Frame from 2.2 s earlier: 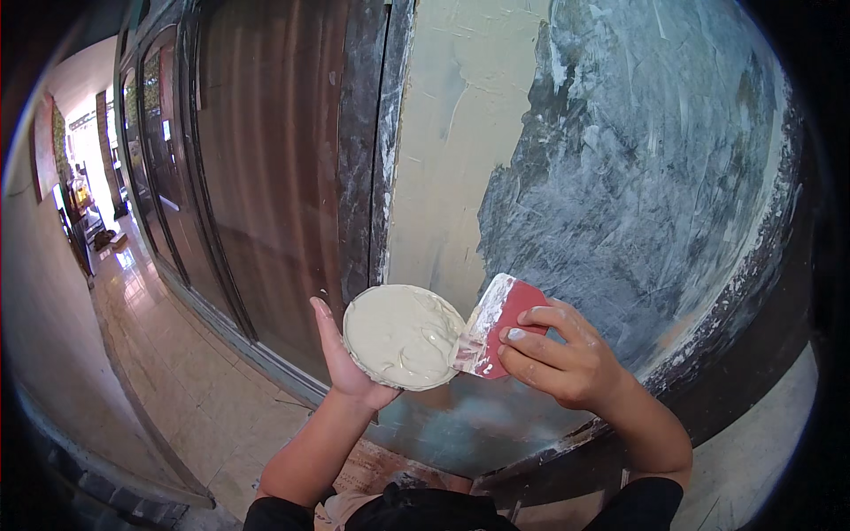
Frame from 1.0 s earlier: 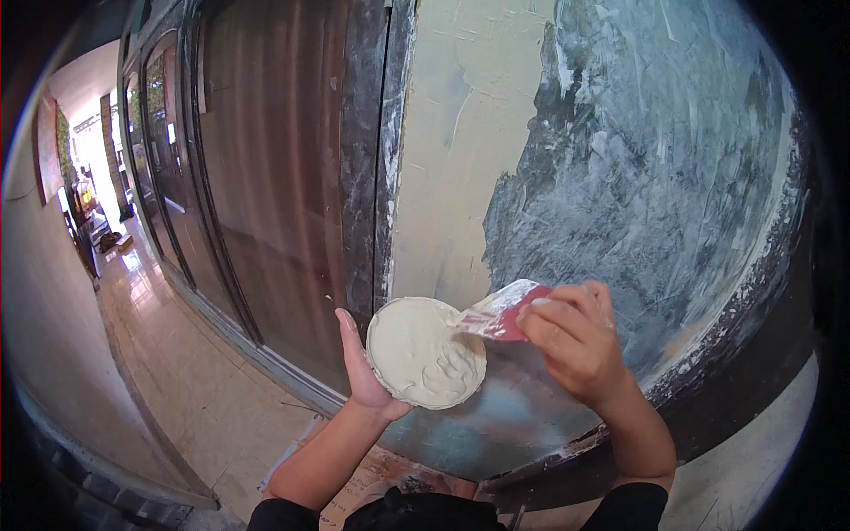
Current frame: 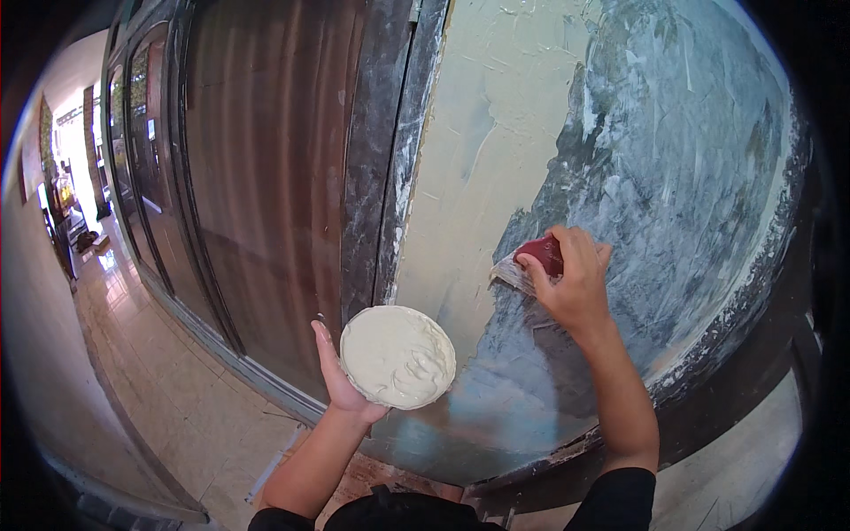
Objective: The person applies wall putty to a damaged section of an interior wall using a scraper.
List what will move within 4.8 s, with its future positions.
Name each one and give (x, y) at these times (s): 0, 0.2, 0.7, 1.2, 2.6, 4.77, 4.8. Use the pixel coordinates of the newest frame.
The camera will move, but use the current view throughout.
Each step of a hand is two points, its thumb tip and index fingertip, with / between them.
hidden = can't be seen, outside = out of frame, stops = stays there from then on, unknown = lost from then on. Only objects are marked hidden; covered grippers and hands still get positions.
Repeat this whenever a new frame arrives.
round container of cream putty: (397, 357) (389, 362) (371, 370) (365, 372) (362, 355) (381, 366) (381, 365)
red plastic putty scraper: (530, 265) (526, 272) (520, 276) (537, 251) (474, 321) (544, 248) (552, 241)
left hand: (310, 323)/(394, 309) (303, 327)/(386, 313) (289, 336)/(367, 321) (282, 340)/(362, 323) (269, 312)/(365, 302) (292, 317)/(383, 309) (293, 317)/(385, 309)
right hand: (522, 264)/(543, 239) (522, 265)/(542, 241) (521, 267)/(541, 245) (528, 251)/(552, 230) (498, 348)/(480, 339) (545, 252)/(555, 230) (557, 236)/(571, 215)

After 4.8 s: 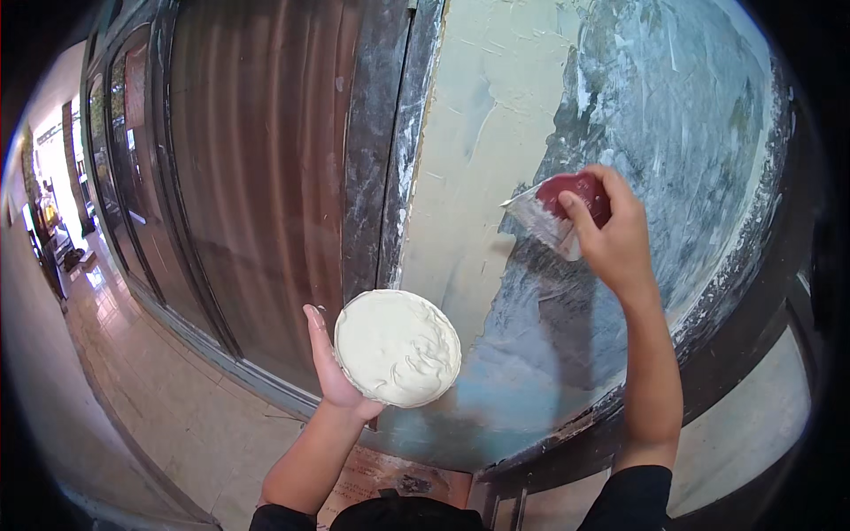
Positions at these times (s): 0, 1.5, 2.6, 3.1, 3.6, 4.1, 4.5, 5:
round container of cream putty: (397, 348) (389, 330) (384, 338) (375, 347) (390, 340) (396, 346) (403, 350) (443, 335)
red plastic putty scraper: (558, 212) (555, 203) (557, 198) (543, 238) (503, 319) (482, 353) (472, 355) (543, 279)
left hand: (304, 306)/(396, 291) (302, 297)/(386, 283) (295, 307)/(380, 291) (285, 315)/(372, 298) (296, 304)/(388, 291) (307, 306)/(401, 298) (312, 310)/(407, 300) (341, 297)/(449, 281)
right hand: (563, 207)/(574, 187) (544, 194)/(571, 173) (543, 191)/(571, 175) (544, 223)/(569, 204) (519, 358)/(512, 343) (493, 400)/(478, 388) (488, 394)/(477, 381) (562, 284)/(567, 270)

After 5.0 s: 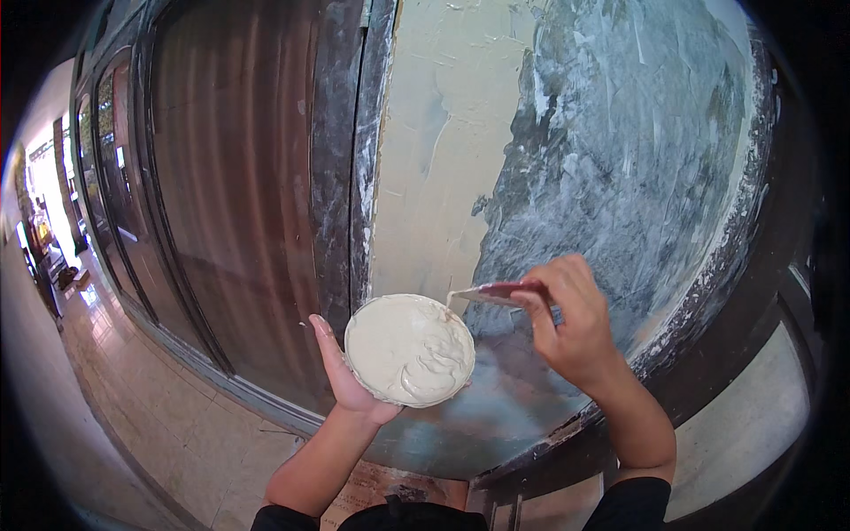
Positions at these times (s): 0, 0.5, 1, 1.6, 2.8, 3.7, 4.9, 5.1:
round container of cream putty: (409, 350) (411, 332) (378, 327) (371, 327) (353, 339) (351, 344) (327, 360) (320, 359)
red plastic putty scraper: (502, 293) (530, 203) (516, 218) (543, 181) (488, 284) (497, 290) (547, 175) (498, 263)
left hand: (309, 317)/(414, 298) (314, 301)/(414, 282) (287, 303)/(367, 278) (278, 305)/(366, 281) (264, 320)/(344, 293) (262, 322)/(346, 298) (236, 343)/(314, 315) (235, 340)/(312, 314)
right hand: (523, 297)/(526, 283) (537, 187)/(549, 167) (518, 201)/(535, 179) (537, 174)/(560, 156) (489, 274)/(502, 261) (504, 268)/(519, 252) (544, 160)/(568, 145) (497, 242)/(517, 224)

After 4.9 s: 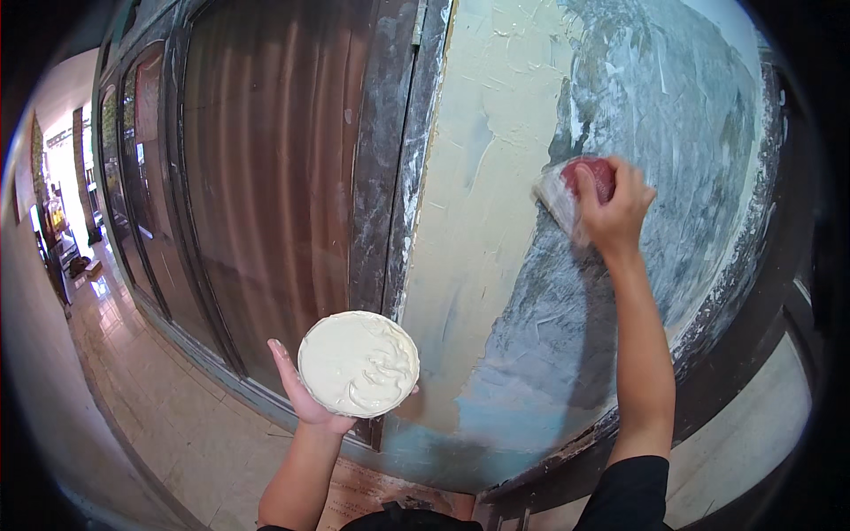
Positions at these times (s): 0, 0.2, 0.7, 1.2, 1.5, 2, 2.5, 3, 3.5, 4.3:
round container of cream putty: (359, 364) (351, 363) (394, 381) (394, 427) (405, 427) (442, 448) (452, 460) (464, 470) (464, 468) (453, 410)
red plastic putty scraper: (574, 194) (526, 275) (492, 352) (479, 405) (493, 401) (524, 444) (527, 458) (531, 462) (525, 447) (580, 278)
left hand: (265, 343)/(347, 319) (265, 340)/(345, 318) (306, 348)/(392, 335) (312, 398)/(399, 383) (333, 408)/(400, 391) (368, 421)/(443, 410) (377, 425)/(458, 418) (392, 436)/(473, 431) (393, 433)/(468, 426) (374, 386)/(450, 370)
right hand: (572, 180)/(593, 166) (526, 256)/(545, 239) (491, 310)/(490, 308) (477, 385)/(474, 389) (502, 408)/(501, 398) (535, 461)/(522, 450) (537, 480)/(518, 470) (537, 485)/(521, 475) (530, 467)/(519, 456) (590, 258)/(601, 246)

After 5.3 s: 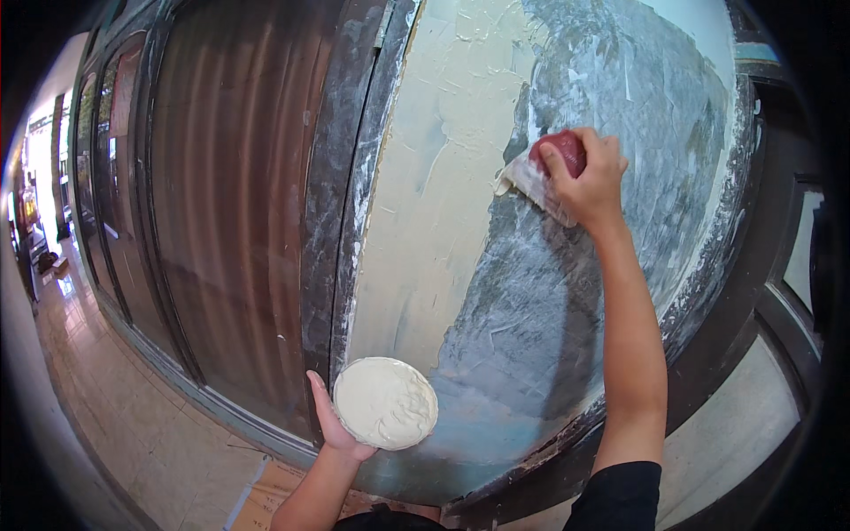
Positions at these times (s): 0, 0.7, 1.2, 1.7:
round container of cream putty: (385, 402) (381, 395) (372, 397) (366, 402)
red plastic putty scraper: (546, 173) (536, 172) (525, 203) (522, 202)
left hand: (305, 373)/(386, 362) (301, 364)/(376, 352) (293, 370)/(368, 356) (286, 375)/(361, 362)
right hand: (540, 156)/(561, 140) (537, 152)/(557, 137) (524, 182)/(546, 164) (520, 183)/(542, 165)

